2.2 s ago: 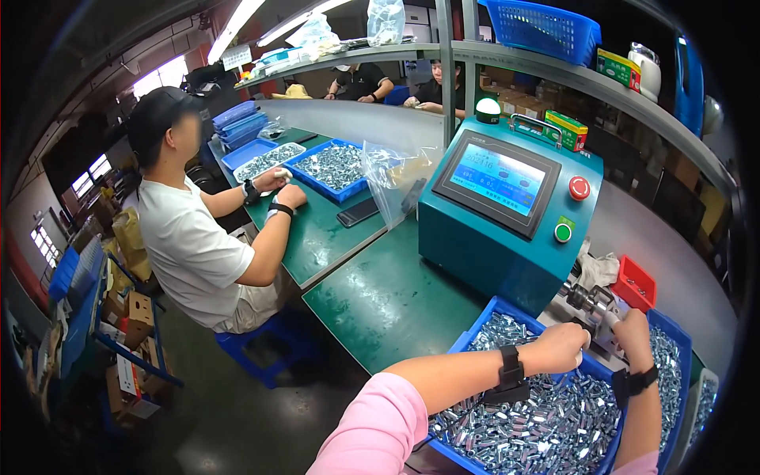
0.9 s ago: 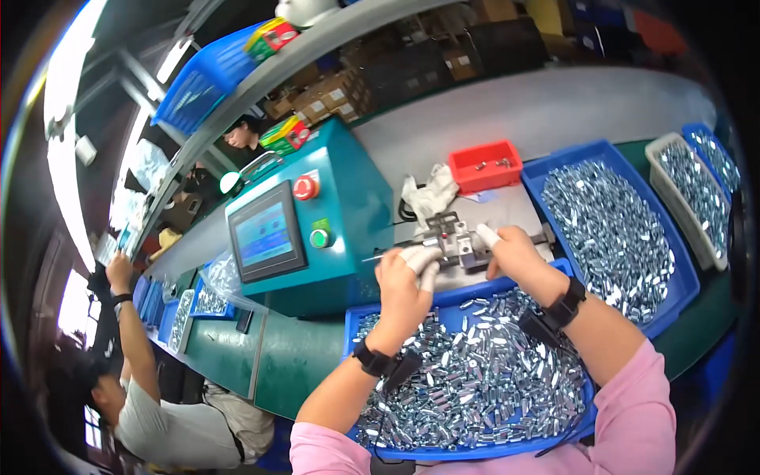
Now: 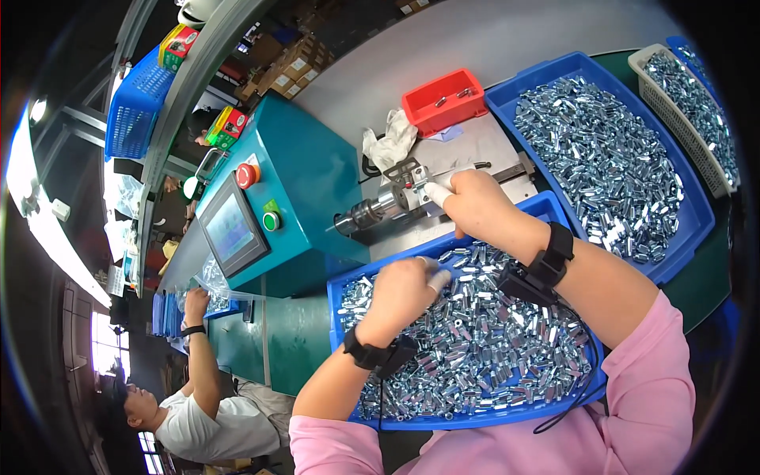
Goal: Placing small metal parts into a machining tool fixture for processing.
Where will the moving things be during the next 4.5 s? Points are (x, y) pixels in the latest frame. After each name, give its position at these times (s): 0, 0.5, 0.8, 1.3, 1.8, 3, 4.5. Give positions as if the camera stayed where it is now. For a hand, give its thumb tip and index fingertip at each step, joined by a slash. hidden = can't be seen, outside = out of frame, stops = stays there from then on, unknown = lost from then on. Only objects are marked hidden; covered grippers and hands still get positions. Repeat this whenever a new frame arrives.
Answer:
sliding metal fixture block: (432, 192) (429, 198) (423, 197) (441, 198) (442, 195) (439, 195) (438, 172)
small silver metal part: hidden (431, 280) (420, 267) (231, 279) hidden hidden hidden
left hand: (440, 268)/(435, 261) (434, 287)/(430, 274) (424, 275)/(422, 261) (245, 277)/(235, 268) (295, 238)/(285, 227) (292, 234)/(282, 225) (312, 216)/(294, 208)
right hand: (433, 192)/(449, 213) (434, 217)/(430, 217) (440, 214)/(430, 208) (453, 189)/(455, 193) (451, 185)/(453, 191) (442, 187)/(448, 191) (445, 160)/(463, 149)

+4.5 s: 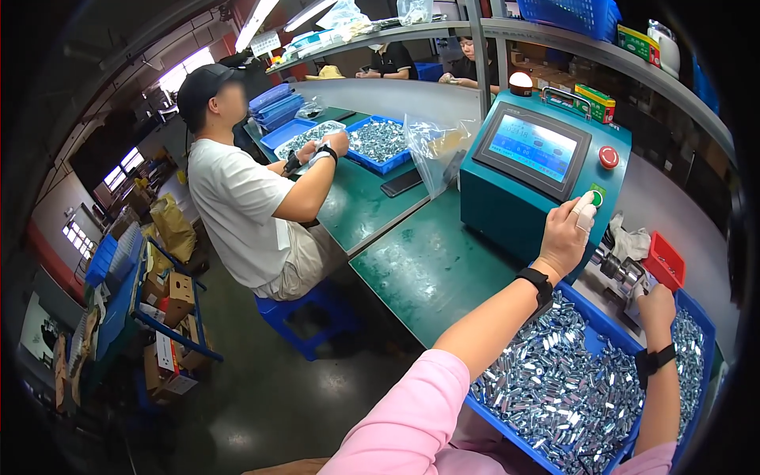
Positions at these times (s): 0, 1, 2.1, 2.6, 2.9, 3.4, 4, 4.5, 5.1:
sliding metal fixture block: (640, 292) (641, 292) (649, 313) (668, 308) (664, 315) (662, 311) (664, 305) (658, 299) (657, 295)
small silver metal part: hidden hidden hidden hidden hidden hidden (590, 256) (591, 286) (590, 278)
left hand: (589, 222)/(591, 206) (589, 222)/(591, 207) (573, 223)/(580, 210) (570, 210)/(578, 198) (570, 218)/(575, 205) (571, 216)/(577, 205) (588, 259)/(590, 246) (591, 281)/(593, 273) (588, 270)/(588, 269)
right hand: (644, 291)/(653, 297) (641, 291)/(651, 298) (651, 293)/(641, 316) (652, 294)/(640, 315) (640, 307)/(629, 326) (638, 307)/(628, 318) (635, 313)/(628, 315) (622, 328)/(621, 308) (624, 322)/(623, 302)

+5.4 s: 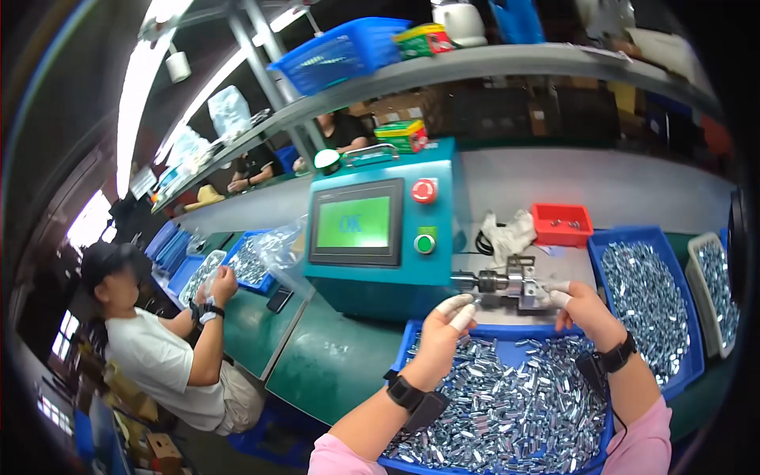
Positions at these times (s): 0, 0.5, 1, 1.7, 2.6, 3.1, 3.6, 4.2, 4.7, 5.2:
sliding metal fixture block: (540, 294) (534, 297) (534, 297) (542, 297) (555, 289) (552, 284) (545, 288) (540, 290) (540, 293) (546, 284)
small silver metal part: (476, 302) (493, 297) (492, 291) (483, 303) (532, 279) (535, 278) hidden hidden hidden hidden
small silver metal part: hidden hidden hidden hidden hidden hidden hidden (513, 348) (507, 329) (514, 313)
left hand: (472, 308)/(472, 299) (491, 304)/(491, 293) (489, 295)/(490, 283) (482, 310)/(484, 298) (525, 283)/(527, 274) (529, 293)/(529, 285) (511, 352)/(506, 345) (511, 358)/(514, 345) (506, 338)/(506, 325) (513, 323)/(514, 309)
right hand: (553, 295)/(545, 298) (540, 273)/(557, 273) (628, 254)/(642, 255) (560, 281)/(554, 294) (540, 290)/(538, 305) (542, 285)/(540, 299) (530, 308)/(521, 299) (532, 313)/(521, 302) (552, 293)/(544, 297) (539, 276)/(554, 280)

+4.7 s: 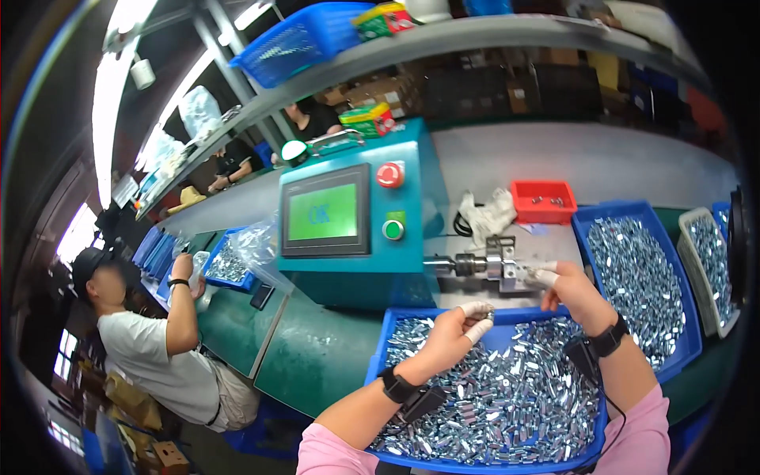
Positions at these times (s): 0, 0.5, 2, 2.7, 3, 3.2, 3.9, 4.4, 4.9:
small silver metal part: (489, 315) (495, 298) (512, 263) hidden hidden hidden hidden hidden hidden
small silver metal part: hidden hidden hidden (510, 338) (491, 340) (490, 329) (464, 297) (477, 297) (467, 297)
left hand: (488, 325)/(489, 311) (495, 308)/(496, 294) (506, 266)/(508, 259) (505, 342)/(501, 335) (491, 346)/(492, 332) (490, 338)/(491, 328) (464, 302)/(464, 291) (473, 302)/(474, 289) (465, 303)/(466, 292)
right hand: (535, 276)/(527, 280) (521, 258)/(538, 261) (527, 268)/(528, 283) (519, 287)/(512, 292) (522, 294)/(509, 288) (522, 296)/(508, 286) (530, 275)/(523, 274) (519, 248)/(538, 254) (567, 224)/(571, 233)

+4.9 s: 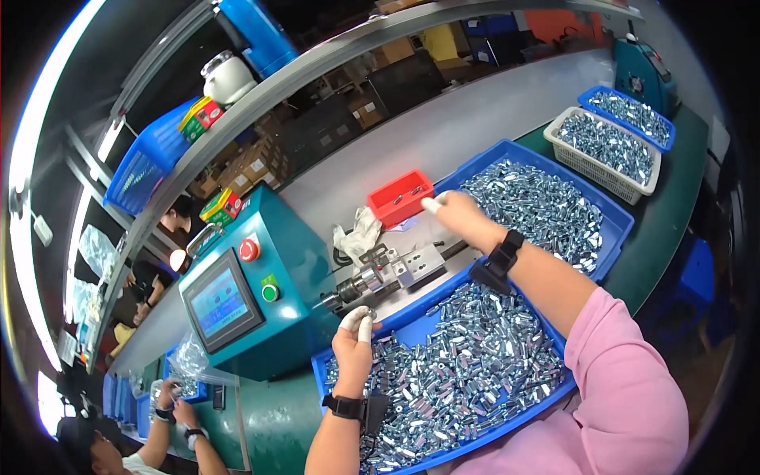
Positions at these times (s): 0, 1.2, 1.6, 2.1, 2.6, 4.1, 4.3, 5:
sliding metal fixture block: (419, 265) (394, 273) (407, 271) (411, 271) (411, 269) (411, 268) (409, 269) (416, 267)
small silver metal part: hidden hidden (402, 340) (386, 327) (367, 318) (379, 288) (395, 260) hidden
left hand: (372, 319)/(370, 309) (415, 348)/(408, 342) (403, 346)/(401, 340) (385, 330)/(378, 318) (369, 323)/(363, 310) (380, 295)/(378, 280) (383, 272)/(383, 259) (432, 346)/(429, 338)
right hand: (429, 205)/(440, 209) (407, 270)/(414, 276) (409, 281)/(405, 287) (409, 282)/(402, 284) (412, 267)/(411, 270) (417, 244)/(428, 246) (418, 242)/(426, 243) (413, 278)/(409, 274)

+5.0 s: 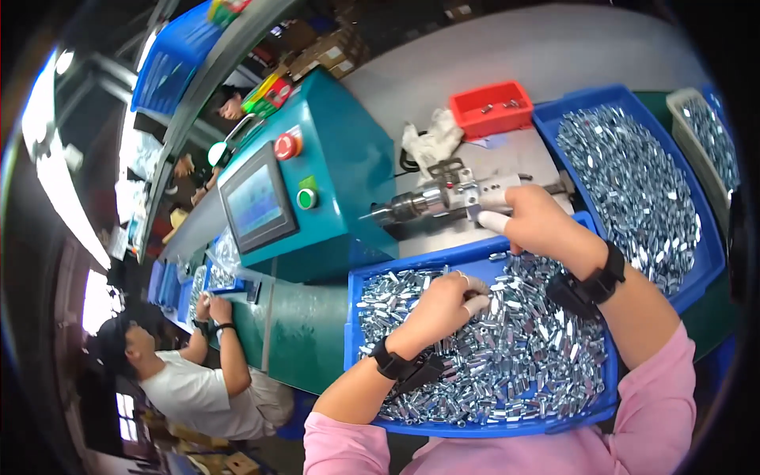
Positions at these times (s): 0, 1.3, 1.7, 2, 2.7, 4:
sliding metal fixture block: (493, 197) (488, 199) (498, 182) (498, 182) (499, 193) (490, 206)
left hand: (483, 300)/(483, 289) (341, 211)/(330, 203) (343, 212)/(331, 205) (344, 213)/(330, 207) (344, 229)/(336, 225) (342, 240)/(332, 237)
right hand: (486, 216)/(483, 207) (499, 212)/(493, 206) (482, 171)/(503, 175) (486, 171)/(504, 171) (483, 191)/(499, 180) (473, 201)/(491, 193)

